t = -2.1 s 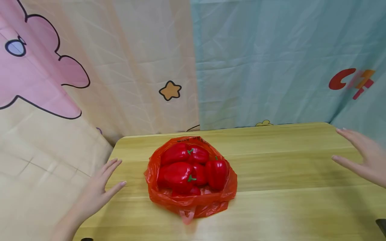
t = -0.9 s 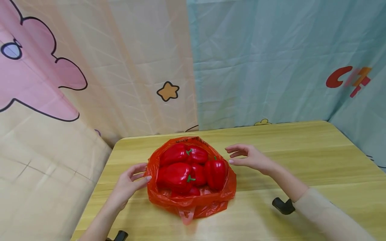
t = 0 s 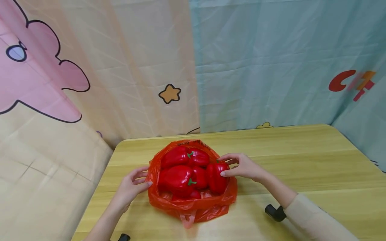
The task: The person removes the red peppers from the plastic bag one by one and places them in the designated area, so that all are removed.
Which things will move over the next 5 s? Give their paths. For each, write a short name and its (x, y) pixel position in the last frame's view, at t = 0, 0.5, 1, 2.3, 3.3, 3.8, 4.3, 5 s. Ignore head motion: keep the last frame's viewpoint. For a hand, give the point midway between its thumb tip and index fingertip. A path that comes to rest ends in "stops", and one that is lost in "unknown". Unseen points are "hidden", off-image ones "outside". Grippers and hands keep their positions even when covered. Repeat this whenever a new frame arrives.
red bell pepper: (218, 177) (218, 178) (217, 178) (243, 155) (250, 157) (244, 151) (238, 144) (232, 137)
right hand: (219, 168) (219, 170) (219, 171) (247, 147) (253, 150) (247, 144) (242, 136) (237, 129)

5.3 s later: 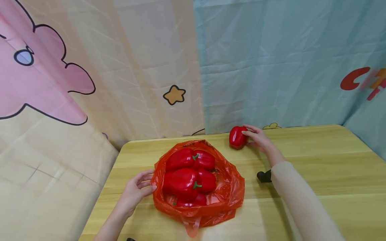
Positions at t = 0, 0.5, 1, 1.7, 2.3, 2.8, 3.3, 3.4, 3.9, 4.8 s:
red bell pepper: (182, 182) (182, 182) (182, 182) (182, 182) (182, 182) (182, 182) (182, 181) (185, 180) (203, 169) (236, 158)
right hand: (243, 128) (245, 127) (243, 135) (212, 170) (188, 184) (183, 188) (184, 187) (187, 185) (205, 174) (240, 162)

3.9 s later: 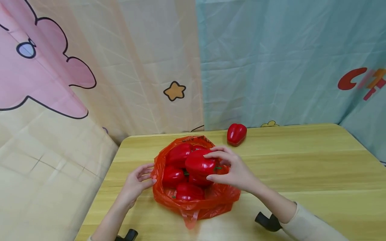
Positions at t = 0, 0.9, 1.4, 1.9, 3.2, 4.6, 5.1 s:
red bell pepper: (201, 164) (234, 154) (254, 152) (264, 153) (262, 142) (256, 132) (257, 132)
right hand: (203, 168) (237, 157) (257, 153) (266, 153) (263, 142) (255, 130) (255, 125)

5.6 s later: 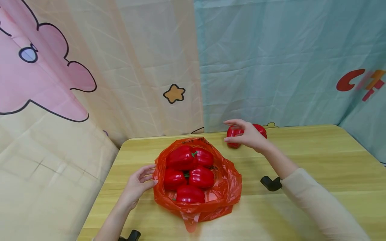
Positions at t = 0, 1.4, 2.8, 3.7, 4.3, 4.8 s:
red bell pepper: (180, 158) (180, 159) (190, 150) (228, 136) (255, 137) (274, 141)
right hand: (222, 132) (180, 157) (191, 148) (231, 136) (259, 136) (280, 139)

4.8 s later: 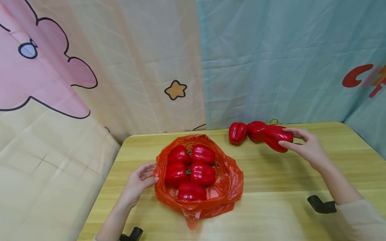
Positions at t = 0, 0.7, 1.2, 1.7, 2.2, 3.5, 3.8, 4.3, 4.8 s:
red bell pepper: (277, 138) (289, 144) (289, 143) (285, 137) (281, 132) (278, 129) stops
right hand: (283, 136) (293, 142) (292, 140) (288, 134) (283, 128) (274, 117) (247, 132) (203, 169) (189, 189)

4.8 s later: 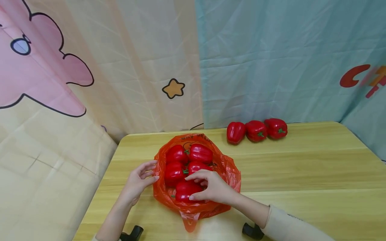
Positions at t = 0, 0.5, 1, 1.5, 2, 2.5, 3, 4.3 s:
red bell pepper: (189, 192) (189, 194) (188, 194) (188, 192) (189, 188) (194, 180) (202, 173) (236, 160)
right hand: (186, 188) (184, 195) (183, 199) (184, 196) (185, 188) (190, 180) (200, 171) (235, 157)

